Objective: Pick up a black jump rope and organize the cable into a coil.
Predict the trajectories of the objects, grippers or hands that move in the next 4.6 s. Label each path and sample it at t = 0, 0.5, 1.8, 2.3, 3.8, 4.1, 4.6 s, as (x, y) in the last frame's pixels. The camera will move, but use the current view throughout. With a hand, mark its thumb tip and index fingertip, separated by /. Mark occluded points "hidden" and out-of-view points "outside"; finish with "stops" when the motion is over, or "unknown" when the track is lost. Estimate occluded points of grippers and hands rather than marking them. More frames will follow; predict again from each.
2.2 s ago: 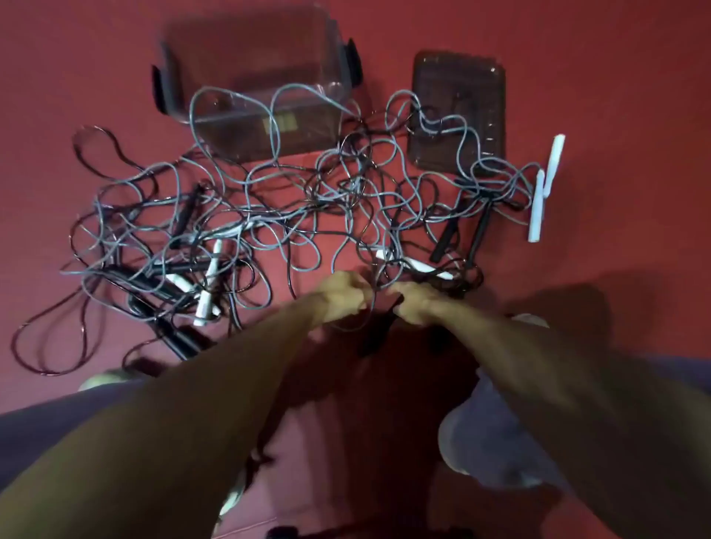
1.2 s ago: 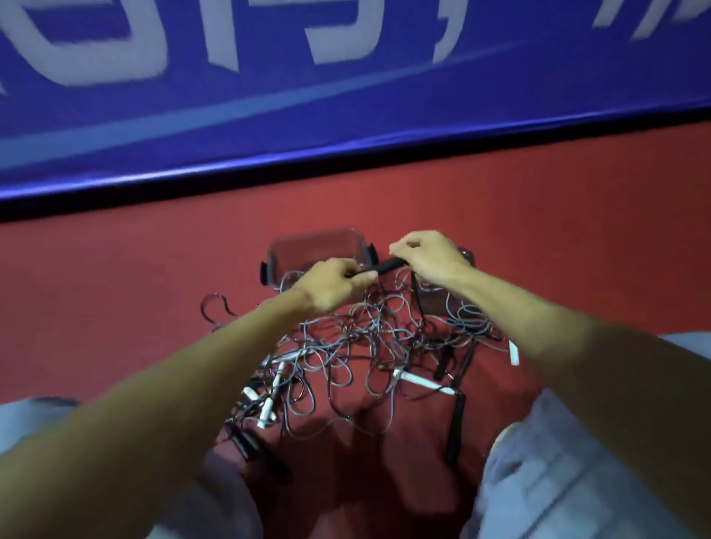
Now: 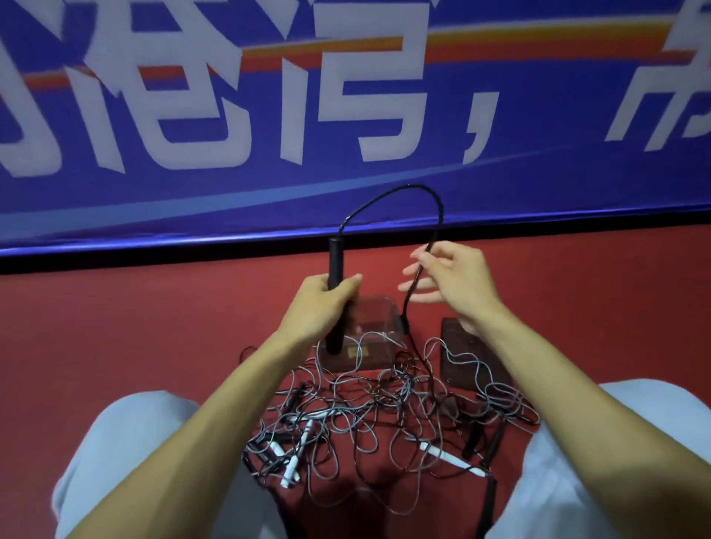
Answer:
black jump rope: (337, 272) (383, 300) (359, 292) (338, 268) (344, 276) (304, 258) (281, 282)
left hand: (361, 274)/(356, 299) (405, 318)/(415, 327) (384, 303)/(392, 306) (366, 263)/(380, 272) (373, 275)/(373, 277) (327, 233)/(337, 240) (269, 235)/(282, 238)
right hand: (419, 255)/(412, 261) (426, 243)/(418, 244) (405, 255)/(402, 245) (415, 269)/(407, 270) (435, 231)/(425, 241) (399, 292)/(382, 290) (351, 336)/(346, 333)

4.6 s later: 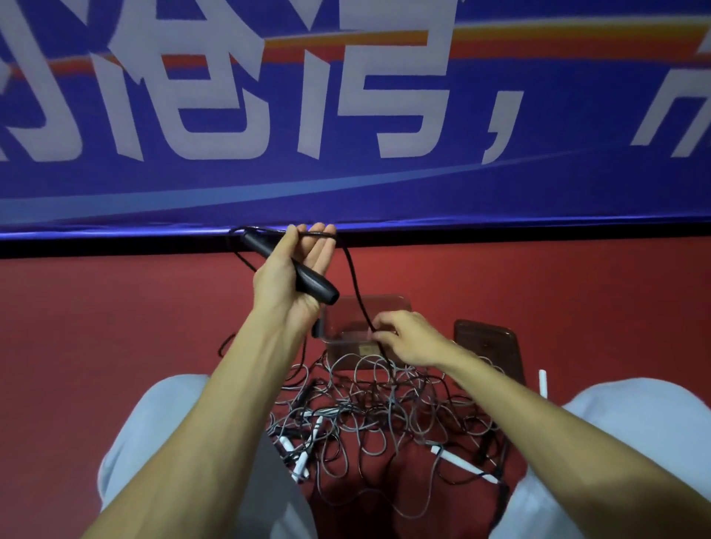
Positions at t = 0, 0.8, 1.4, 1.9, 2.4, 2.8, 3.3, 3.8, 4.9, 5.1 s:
black jump rope: (304, 276) (403, 310) (353, 278) (342, 267) (416, 310) (385, 296) (354, 280) (393, 296) (348, 262) (348, 266)
left hand: (296, 226)/(310, 229) (419, 330)/(426, 327) (362, 220)/(369, 225) (364, 243)/(369, 241) (440, 327)/(434, 329) (413, 262)/(418, 266) (353, 226)/(364, 235) (406, 294)/(413, 289) (339, 221)/(349, 227) (343, 228)/(349, 230)
right hand: (372, 334)/(366, 330) (458, 222)/(451, 224) (413, 313)/(387, 292) (411, 281)/(405, 275) (468, 228)/(466, 224) (449, 264)/(433, 266) (406, 316)/(396, 311) (448, 241)/(446, 234) (388, 334)/(374, 327) (406, 308)/(400, 303)

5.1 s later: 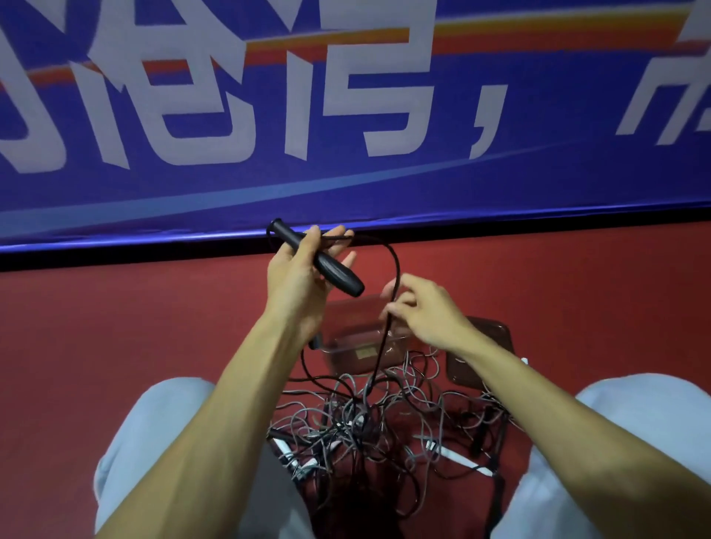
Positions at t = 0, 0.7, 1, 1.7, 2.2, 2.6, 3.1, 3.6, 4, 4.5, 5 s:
black jump rope: (329, 267) (400, 315) (369, 298) (338, 274) (397, 309) (383, 321) (404, 327) (372, 300) (349, 302) (381, 305) (388, 294)
left hand: (321, 229)/(327, 231) (413, 324)/(413, 327) (379, 268)/(382, 271) (326, 230)/(336, 232) (399, 323)/(394, 323) (378, 332)/(374, 329) (425, 326)/(441, 319) (379, 265)/(384, 257) (352, 255)/(350, 251) (393, 294)/(387, 299) (384, 302)/(380, 289)
right hand: (390, 306)/(383, 301) (451, 230)/(448, 228) (442, 240)/(420, 254) (393, 298)/(384, 292) (423, 248)/(422, 239) (451, 222)/(446, 217) (451, 220)/(450, 222) (415, 269)/(394, 278) (376, 299)/(368, 303) (413, 268)/(412, 267) (413, 248)/(413, 258)

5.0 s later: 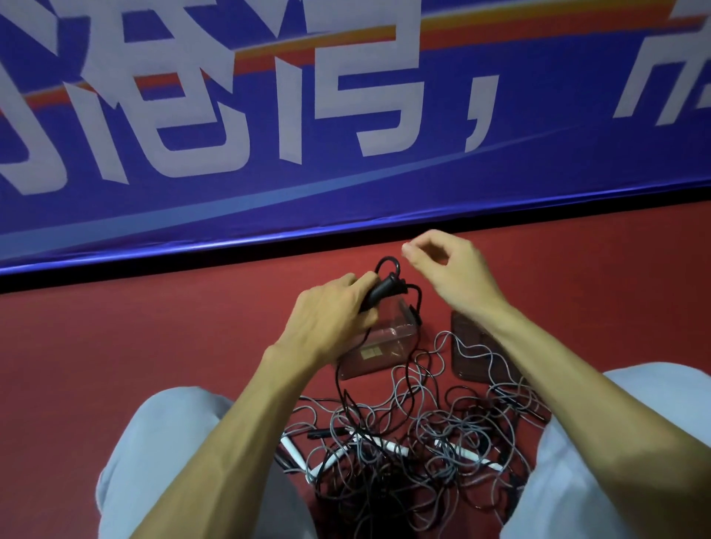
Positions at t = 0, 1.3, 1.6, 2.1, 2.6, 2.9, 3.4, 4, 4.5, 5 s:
black jump rope: (381, 293) (391, 304) (403, 280) (324, 255) (295, 260) (352, 276) (419, 328) (353, 268) (300, 250) (356, 291)
left hand: (377, 302)/(372, 289) (395, 327)/(383, 326) (397, 311)/(393, 304) (341, 240)/(337, 263) (316, 251)/(304, 268) (370, 274)/(350, 280) (424, 336)/(409, 341) (319, 258)/(355, 259) (278, 251)/(295, 265) (334, 278)/(334, 308)
right hand: (402, 246)/(404, 257) (404, 274)/(416, 295) (434, 225)/(440, 254) (375, 316)/(383, 328) (385, 336)/(394, 346) (406, 295)/(399, 305) (403, 302)/(420, 281) (399, 263)/(376, 319) (379, 325)/(387, 343) (377, 301)/(371, 305)

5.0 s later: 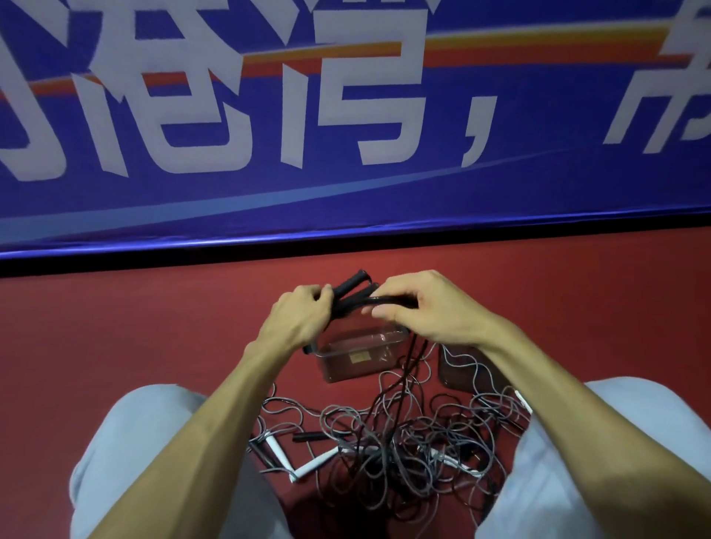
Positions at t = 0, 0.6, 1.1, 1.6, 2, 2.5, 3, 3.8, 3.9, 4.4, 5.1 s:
black jump rope: (350, 296) (384, 336) (397, 321) (359, 265) (322, 253) (330, 268) (393, 334) (388, 335) (382, 331) (369, 288) (357, 307)
left hand: (330, 282)/(328, 311) (363, 302)/(343, 333) (398, 344)/(384, 298) (336, 271)/(354, 247) (305, 256)/(322, 266) (326, 278)/(318, 276) (372, 349)/(371, 342) (373, 357)/(376, 344) (370, 357)/(368, 339) (362, 295)/(365, 260) (357, 325)/(347, 299)
right hand: (370, 306)/(364, 310) (380, 296)/(385, 320) (402, 288)/(402, 306) (404, 273)/(391, 294) (378, 362)/(383, 367) (411, 262)/(394, 267) (389, 277)/(382, 280) (407, 294)/(413, 290) (409, 294)/(414, 291) (386, 298)/(387, 318) (419, 300)/(383, 304)

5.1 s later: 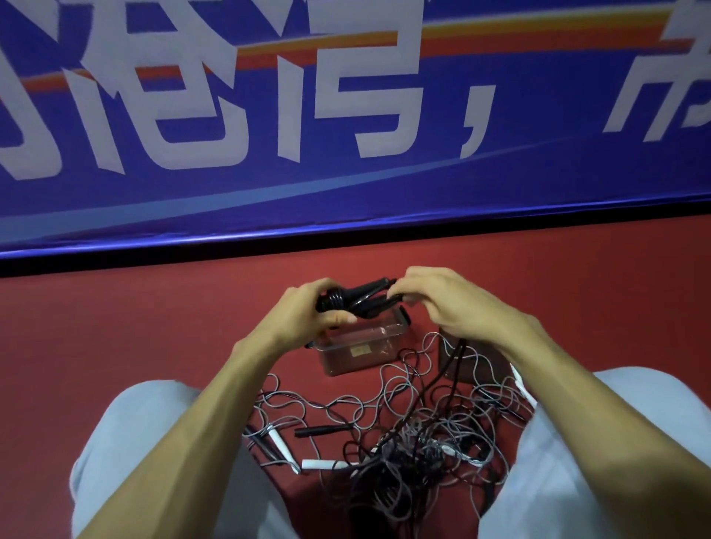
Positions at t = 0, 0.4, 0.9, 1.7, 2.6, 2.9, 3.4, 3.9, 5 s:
black jump rope: (355, 300) (387, 339) (398, 333) (357, 256) (385, 336) (400, 338) (367, 278) (344, 253) (393, 327)
left hand: (356, 317)/(345, 292) (369, 361)/(377, 335) (407, 349)/(401, 337) (347, 271)/(358, 256) (362, 357)/(374, 340) (417, 362)/(407, 342) (357, 288)/(377, 268) (336, 266)/(345, 245) (407, 346)/(397, 323)
right hand: (417, 292)/(382, 296) (391, 297)/(397, 287) (377, 297)/(400, 296) (386, 362)/(391, 364) (383, 295)/(377, 292) (392, 279)/(401, 279) (394, 270)/(395, 306) (377, 349)/(392, 356) (391, 276)/(407, 268)

